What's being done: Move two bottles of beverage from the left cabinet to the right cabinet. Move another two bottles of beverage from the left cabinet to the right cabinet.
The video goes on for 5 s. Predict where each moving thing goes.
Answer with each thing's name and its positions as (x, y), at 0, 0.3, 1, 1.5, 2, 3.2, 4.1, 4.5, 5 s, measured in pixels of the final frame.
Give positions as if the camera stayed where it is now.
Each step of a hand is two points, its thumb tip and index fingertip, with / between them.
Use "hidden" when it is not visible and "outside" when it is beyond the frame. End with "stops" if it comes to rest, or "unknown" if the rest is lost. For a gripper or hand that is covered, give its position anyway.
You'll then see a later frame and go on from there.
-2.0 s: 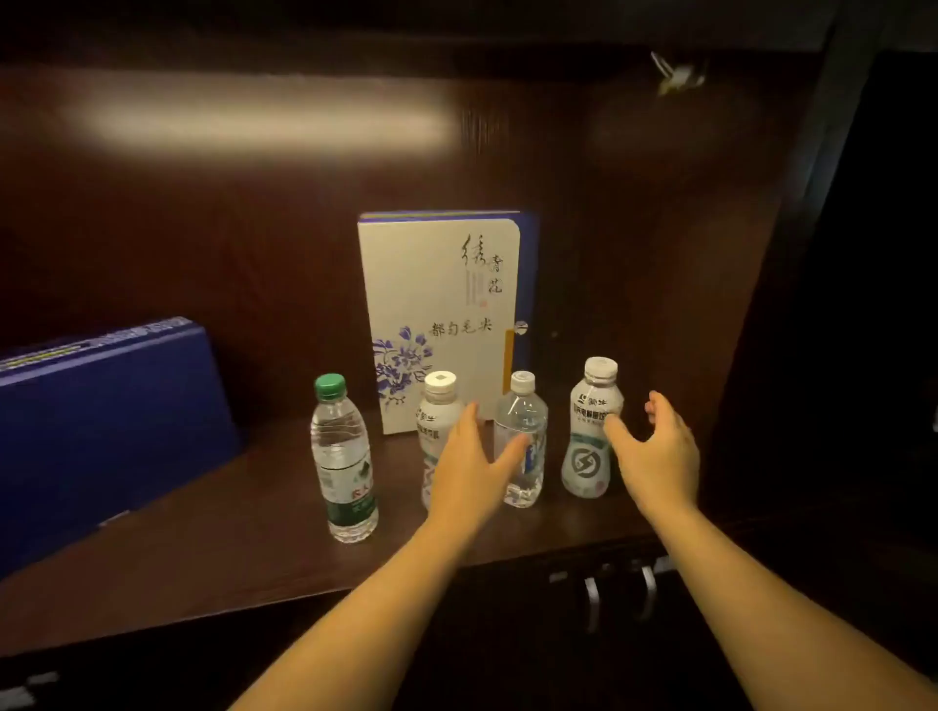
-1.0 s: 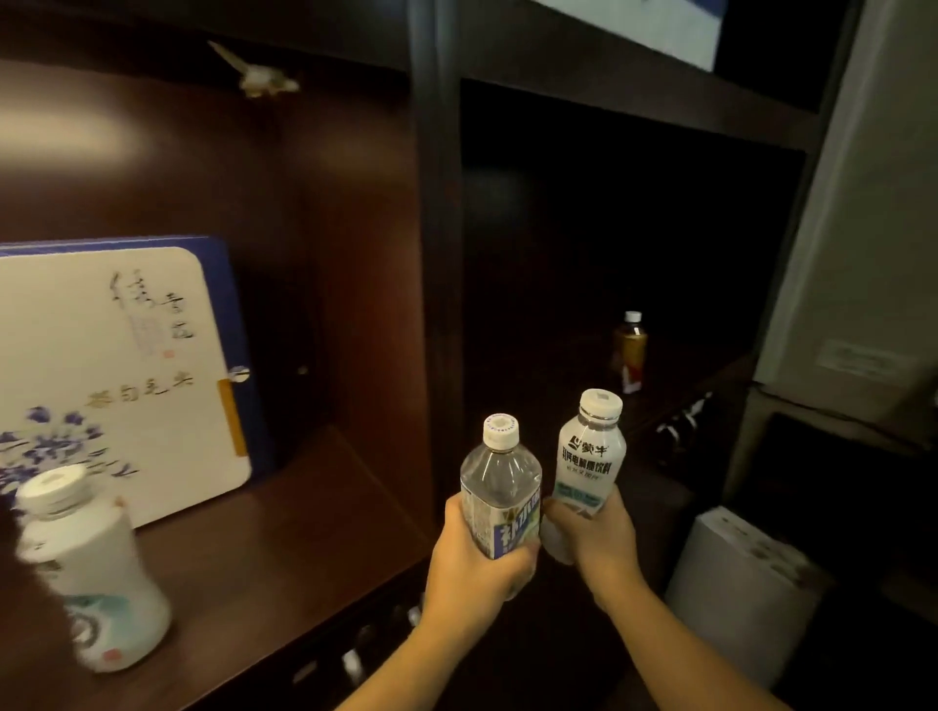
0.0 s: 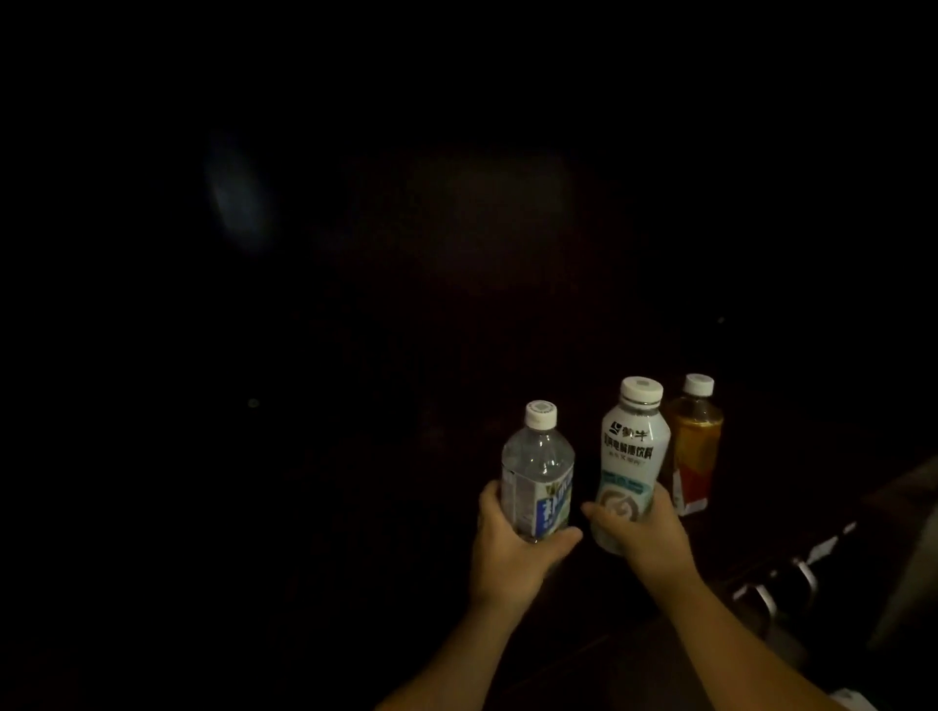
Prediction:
green-capped water bottle: outside outside outside outside outside (315, 609) (317, 537) (199, 639) (199, 639)
white drink bottle with teal label: outside outside outside outside outside (516, 582) (447, 518) (442, 539) (442, 539)
left hand: (580, 538)/(510, 480) (546, 629)/(474, 552) unknown
right hand: (586, 514)/(615, 489) (610, 573)/(664, 539) unknown

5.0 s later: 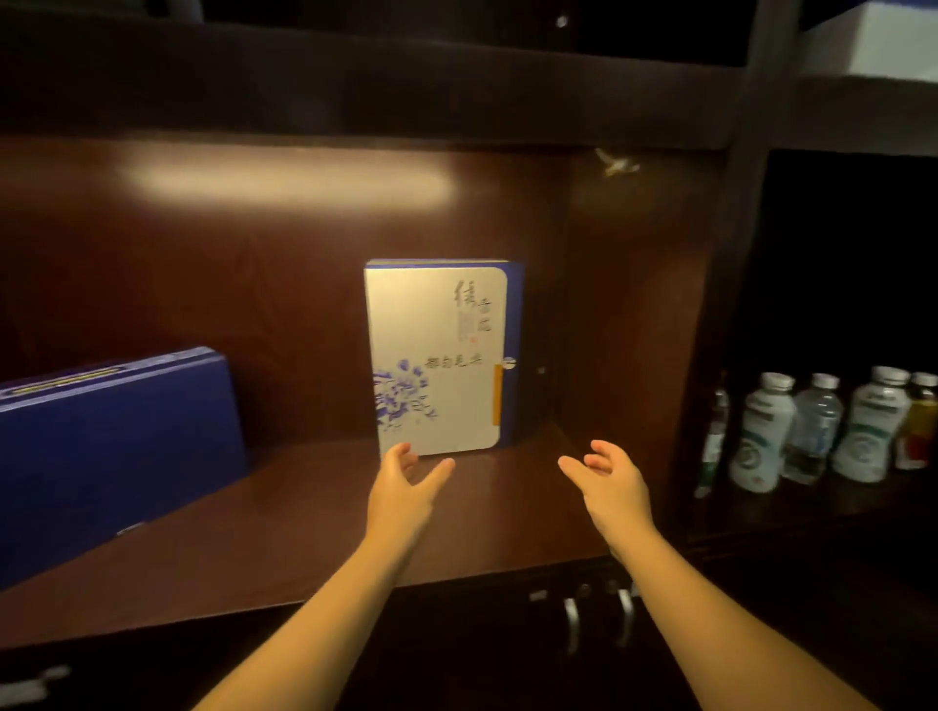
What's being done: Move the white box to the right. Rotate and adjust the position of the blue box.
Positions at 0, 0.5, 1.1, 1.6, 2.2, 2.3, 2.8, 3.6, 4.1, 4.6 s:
white floral tea gift box: (443, 356) (443, 356) (440, 355) (448, 387) (456, 405) (459, 404) (459, 415) stops
blue tea gift box: (103, 457) (103, 457) (103, 457) (103, 457) (103, 457) (103, 457) (103, 457) (103, 457) (127, 490) (146, 505)
left hand: (450, 459)/(410, 443) (388, 416)/(344, 408) (401, 430)/(389, 416) (387, 480)/(372, 460) (383, 514)/(359, 485) (385, 514)/(363, 486) (174, 552)/(132, 536) outside outside outside
right hand: (561, 456)/(588, 440) (486, 414)/(516, 397) (480, 425)/(492, 409) (486, 471)/(505, 454) (499, 509)/(516, 481) (499, 509)/(517, 483) (482, 515)/(524, 492) (176, 468)/(241, 449) (175, 439)/(208, 420) (141, 474)/(104, 492)

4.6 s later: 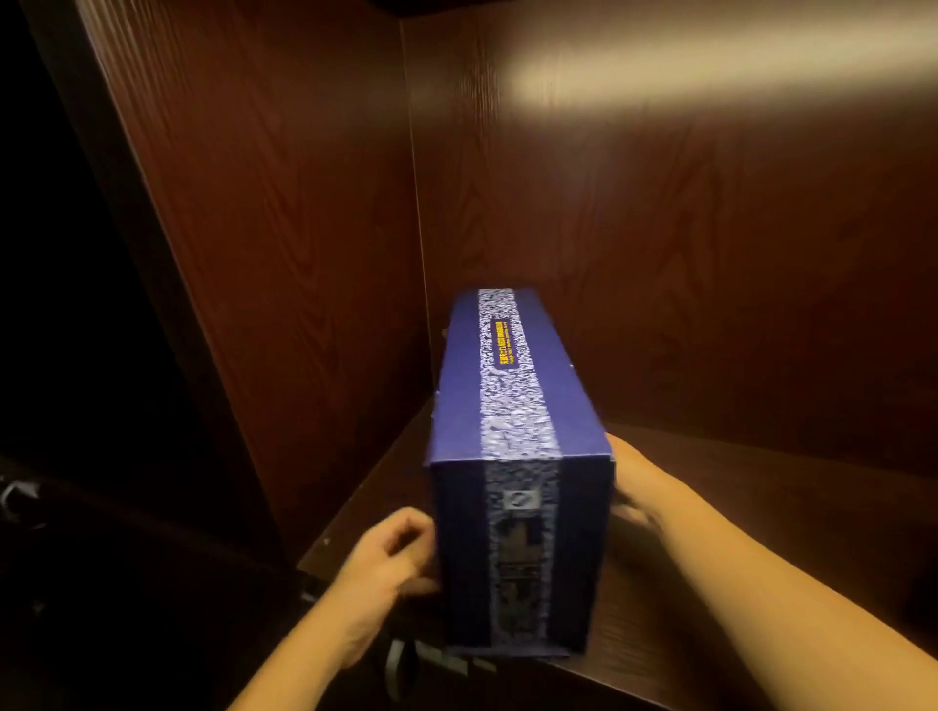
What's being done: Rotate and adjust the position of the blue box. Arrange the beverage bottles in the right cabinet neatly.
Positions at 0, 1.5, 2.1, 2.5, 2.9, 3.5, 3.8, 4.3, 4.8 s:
blue tea gift box: (517, 462) (536, 458) (534, 451) (497, 438) (497, 438) hidden hidden hidden hidden
left hand: (440, 540)/(443, 539) (421, 440)/(406, 443) (412, 504)/(377, 492) (600, 611)/(546, 584) unknown
right hand: (564, 452)/(547, 475) (713, 609)/(744, 534) (739, 632)/(768, 570) outside unknown

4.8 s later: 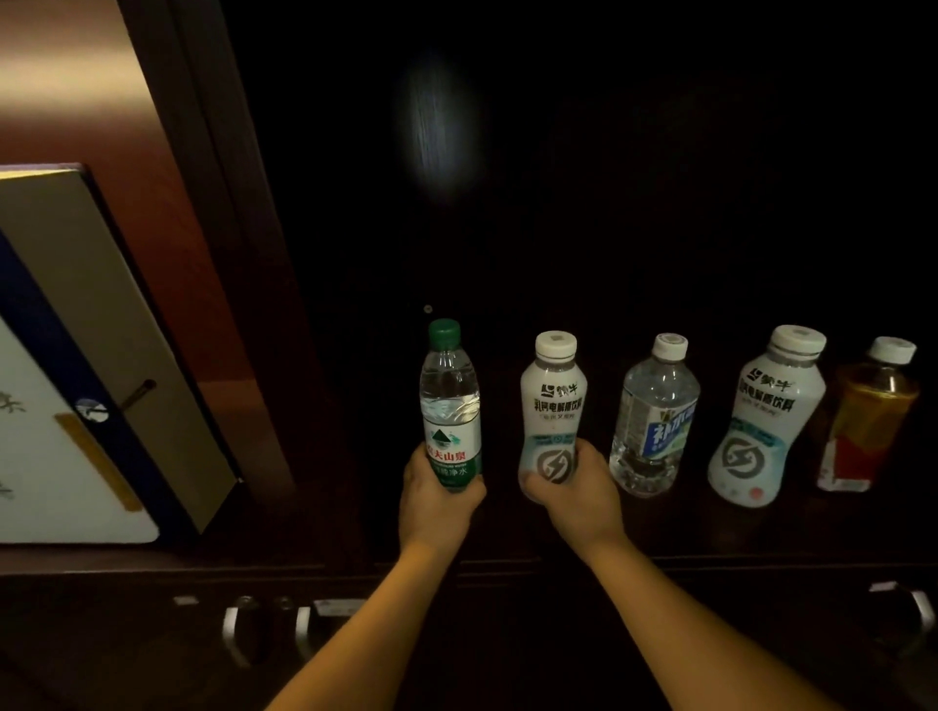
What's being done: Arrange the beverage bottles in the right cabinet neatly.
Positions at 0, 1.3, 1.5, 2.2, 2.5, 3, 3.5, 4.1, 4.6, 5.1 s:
green-capped water bottle: (450, 409) (455, 417) (455, 417) (455, 417) (455, 417) (455, 417) (455, 417) (485, 412) stops
clear bottle with blue label: (654, 418) (655, 410) (655, 411) (659, 414) (658, 413) (659, 413) (657, 417) (613, 419) stops
white drink bottle with teal label: (767, 418) (755, 408) (754, 409) (759, 412) (759, 412) (759, 412) (759, 412) (759, 412) (759, 412) (726, 413)
left hand: (484, 480)/(436, 439) (676, 470)/(644, 434) (672, 471)/(637, 432) (672, 472)/(648, 427) (671, 472)/(649, 429) (677, 475)/(645, 434) (495, 511)/(432, 483) (514, 485)/(473, 443) stops
right hand: (522, 479)/(549, 452) (727, 465)/(751, 437) (717, 470)/(738, 446) (810, 456)/(865, 441) (805, 467)/(857, 434) (825, 482)/(878, 444) (630, 490)/(674, 442) (577, 484)/(619, 443) (735, 473)/(795, 454) (691, 477)/(709, 449)

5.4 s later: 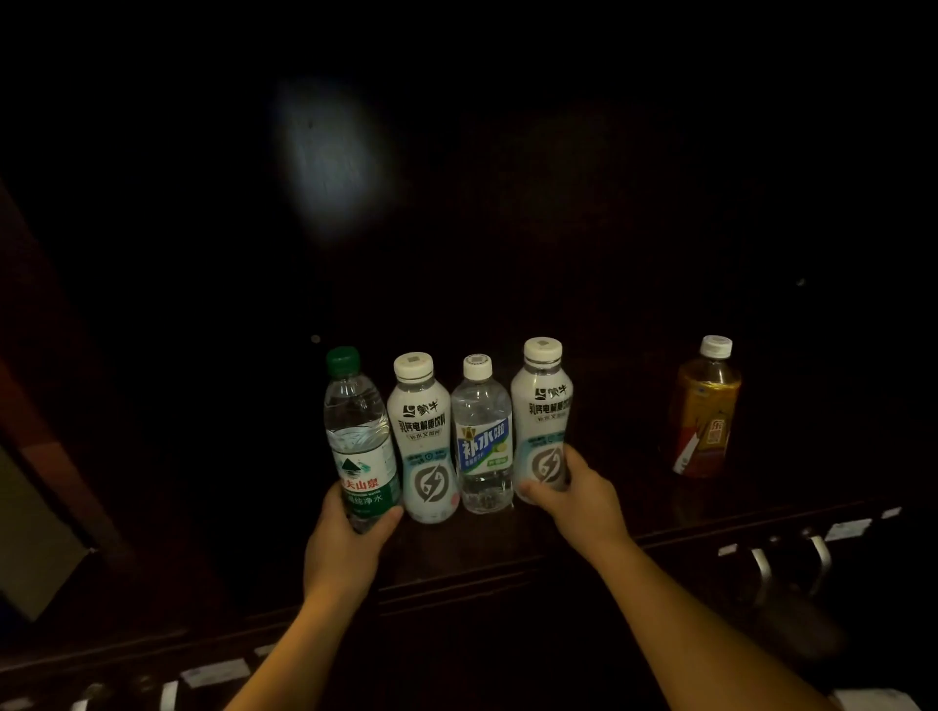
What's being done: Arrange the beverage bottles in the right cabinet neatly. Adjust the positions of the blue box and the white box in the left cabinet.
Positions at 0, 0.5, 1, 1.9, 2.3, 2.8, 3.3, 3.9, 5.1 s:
amber tea bottle: (705, 409) (705, 409) (698, 406) (601, 425) (598, 426) (529, 485) hidden hidden hidden
left hand: (400, 512)/(356, 478) (399, 510)/(351, 477) (398, 511)/(351, 478) (400, 509)/(354, 478) (394, 521)/(335, 489) (57, 709)/(70, 624) outside outside outside
right hand: (521, 486)/(538, 455) (672, 463)/(722, 449) (670, 456)/(688, 441) (576, 481)/(602, 445) (569, 488)/(607, 456) (366, 573)/(440, 540) outside outside outside

